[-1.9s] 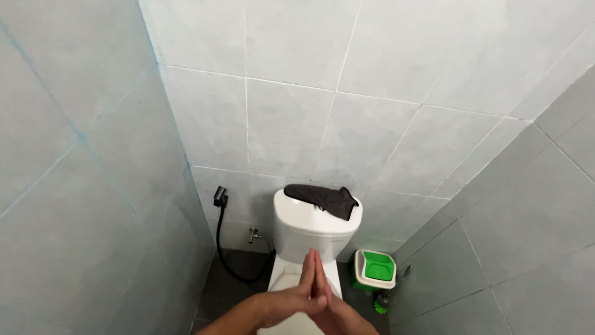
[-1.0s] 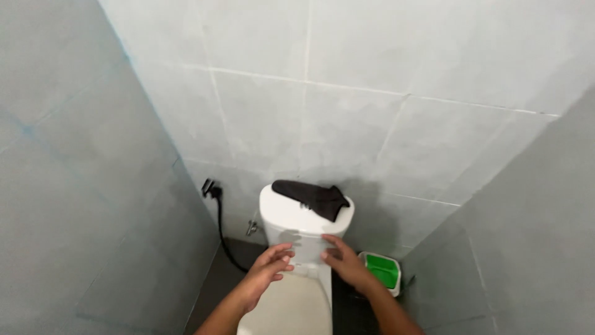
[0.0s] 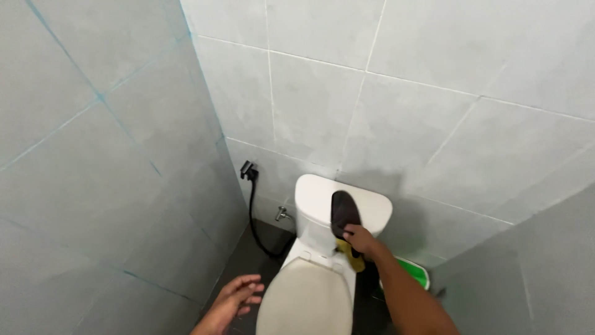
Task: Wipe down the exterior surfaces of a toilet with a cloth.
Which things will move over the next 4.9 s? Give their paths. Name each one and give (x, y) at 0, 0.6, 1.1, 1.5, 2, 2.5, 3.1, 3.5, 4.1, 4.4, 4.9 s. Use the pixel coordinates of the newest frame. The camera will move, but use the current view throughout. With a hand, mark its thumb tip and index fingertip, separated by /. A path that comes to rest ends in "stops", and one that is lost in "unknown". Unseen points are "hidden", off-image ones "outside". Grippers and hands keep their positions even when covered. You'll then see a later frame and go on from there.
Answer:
yellow and dark gray cloth: (346, 225) (265, 280) (243, 314) outside outside outside (245, 332) outside outside outside outside
left hand: (252, 286)/(258, 280) (283, 267)/(290, 240) (260, 281)/(289, 283) (230, 276)/(251, 285) (245, 308)/(247, 293) (247, 304)/(245, 282) (234, 243)/(246, 250) (222, 278)/(234, 278) outside outside outside/(225, 333)
right hand: (344, 234)/(344, 230) (269, 295)/(298, 252) (246, 300)/(260, 276) (222, 301)/(226, 289) (274, 291)/(272, 286) (305, 294)/(303, 281) (329, 285)/(327, 266) (324, 270)/(320, 260) outside/(315, 334) outside outside

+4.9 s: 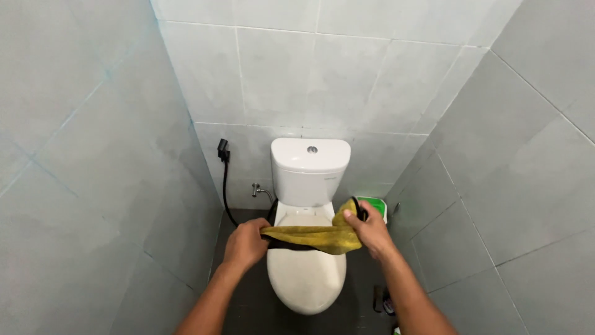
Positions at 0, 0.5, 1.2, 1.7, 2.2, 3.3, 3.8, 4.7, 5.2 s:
yellow and dark gray cloth: (318, 237) (345, 261) (352, 254) outside outside outside outside outside outside
left hand: (265, 237)/(269, 230) (290, 274)/(291, 261) (272, 279)/(272, 273) outside/(277, 331) outside outside outside outside outside
right hand: (344, 215)/(347, 207) (404, 231)/(397, 228) (403, 234)/(406, 211) (334, 299)/(320, 271) outside outside/(391, 312) outside/(371, 330) (360, 334)/outside outside

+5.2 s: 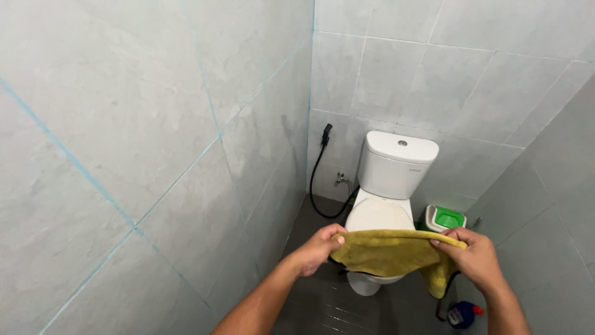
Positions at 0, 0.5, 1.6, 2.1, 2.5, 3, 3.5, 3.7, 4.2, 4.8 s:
yellow and dark gray cloth: (398, 253) (406, 257) (362, 258) (360, 247) (342, 235) (357, 240) (369, 234) (377, 239) (382, 259) (402, 267)
left hand: (346, 242)/(350, 241) (366, 267)/(364, 265) (318, 228)/(321, 224) (321, 240)/(320, 227) (302, 219)/(296, 211) (312, 239)/(312, 241) (323, 243)/(323, 243) (321, 244)/(320, 242) (319, 235)/(318, 233) (339, 253)/(338, 250)
right hand: (436, 242)/(440, 247) (443, 236)/(447, 236) (408, 248)/(396, 238) (401, 238)/(401, 236) (385, 240)/(382, 229) (403, 222)/(400, 222) (423, 212)/(422, 212) (441, 216)/(439, 215) (434, 246)/(433, 243) (453, 252)/(453, 251)

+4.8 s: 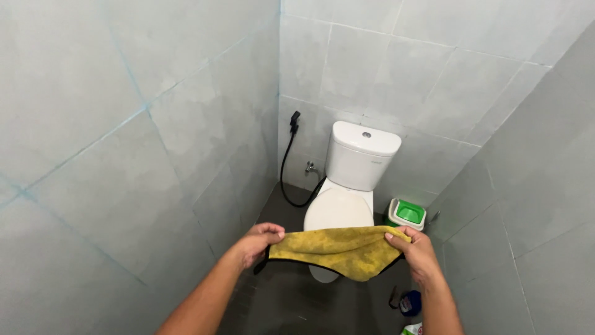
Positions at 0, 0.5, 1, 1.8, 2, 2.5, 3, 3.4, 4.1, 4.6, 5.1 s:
yellow and dark gray cloth: (340, 249) (350, 252) (346, 245) (359, 252) (358, 250) (397, 279) (304, 274) (319, 275) (322, 267) (321, 254) (334, 229)
left hand: (282, 236)/(283, 233) (287, 256)/(290, 233) (272, 237)/(271, 210) (289, 246)/(291, 215) (288, 244)/(290, 213) (307, 254)/(308, 242) (329, 287)/(331, 273) (301, 260)/(300, 258) (266, 247)/(274, 238) (268, 247)/(265, 246) (286, 219)/(285, 220)
right hand: (388, 236)/(389, 235) (398, 237)/(396, 235) (404, 242)/(399, 240) (413, 244)/(405, 240) (417, 243)/(411, 238) (392, 260)/(393, 260) (344, 286)/(341, 267) (351, 274)/(348, 264) (370, 267)/(363, 255) (367, 243)/(363, 233) (371, 228)/(370, 222)

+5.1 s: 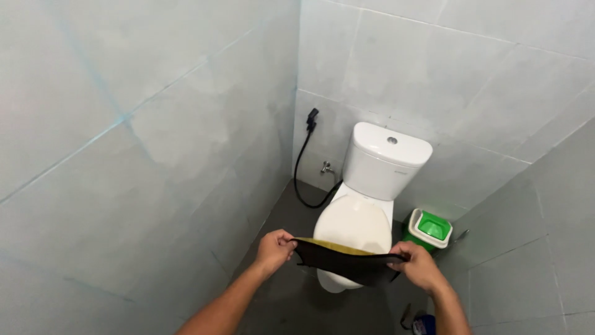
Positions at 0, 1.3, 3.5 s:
yellow and dark gray cloth: (348, 262) (393, 249) (434, 211)
left hand: (295, 243)/(294, 243) (316, 236)/(320, 237) unknown
right hand: (391, 265)/(391, 259) (419, 230)/(406, 234) (451, 192)/(435, 194)

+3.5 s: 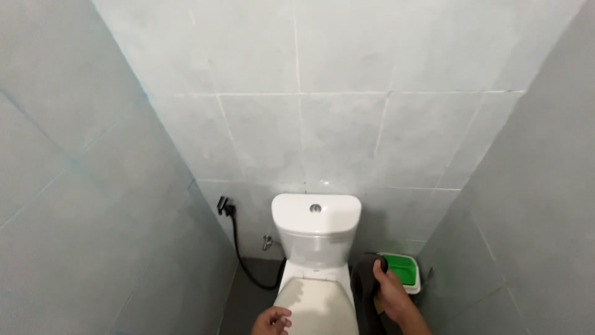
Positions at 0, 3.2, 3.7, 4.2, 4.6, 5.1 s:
yellow and dark gray cloth: (369, 290) (346, 225) (340, 225) (338, 222) (349, 219) (336, 218)
right hand: (378, 261)/(366, 265) (341, 214)/(352, 208) (335, 224)/(332, 217) (329, 219)/(329, 206) (338, 219)/(344, 208) (320, 218)/(338, 219)

